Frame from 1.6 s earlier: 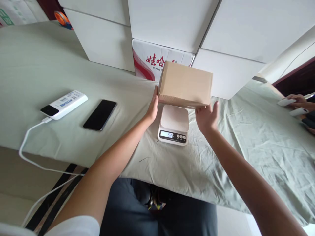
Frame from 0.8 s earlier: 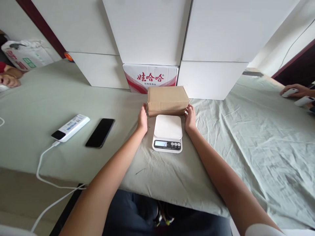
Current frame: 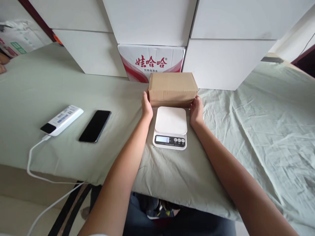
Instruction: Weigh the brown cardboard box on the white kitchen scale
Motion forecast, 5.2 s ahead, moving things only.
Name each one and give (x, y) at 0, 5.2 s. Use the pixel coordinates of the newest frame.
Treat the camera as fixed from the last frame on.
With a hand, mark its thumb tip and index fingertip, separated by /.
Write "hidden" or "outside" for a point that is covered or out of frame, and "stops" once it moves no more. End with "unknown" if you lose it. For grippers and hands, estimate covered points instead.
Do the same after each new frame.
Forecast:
left hand: (142, 88)/(150, 85) (154, 110)/(155, 101)

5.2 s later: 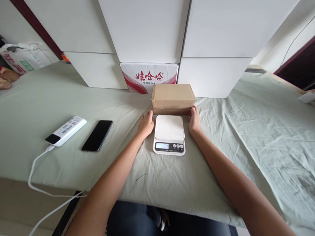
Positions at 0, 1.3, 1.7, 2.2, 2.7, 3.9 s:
brown cardboard box: (173, 99) (174, 97) (174, 107) (172, 116) stops
left hand: (153, 119)/(154, 110) (147, 100)/(154, 97) (143, 93)/(142, 104) (144, 102)/(136, 114) unknown

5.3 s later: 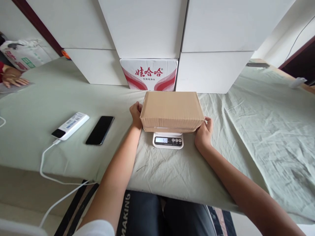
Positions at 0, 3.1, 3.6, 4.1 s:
brown cardboard box: (172, 111) (178, 99) (171, 93) (170, 94)
left hand: (139, 102)/(135, 110) (149, 99)/(159, 99) (149, 98)/(151, 94) (153, 102)/(151, 96)
right hand: (200, 119)/(203, 120) (199, 118)/(199, 112) (193, 95)/(188, 97) unknown

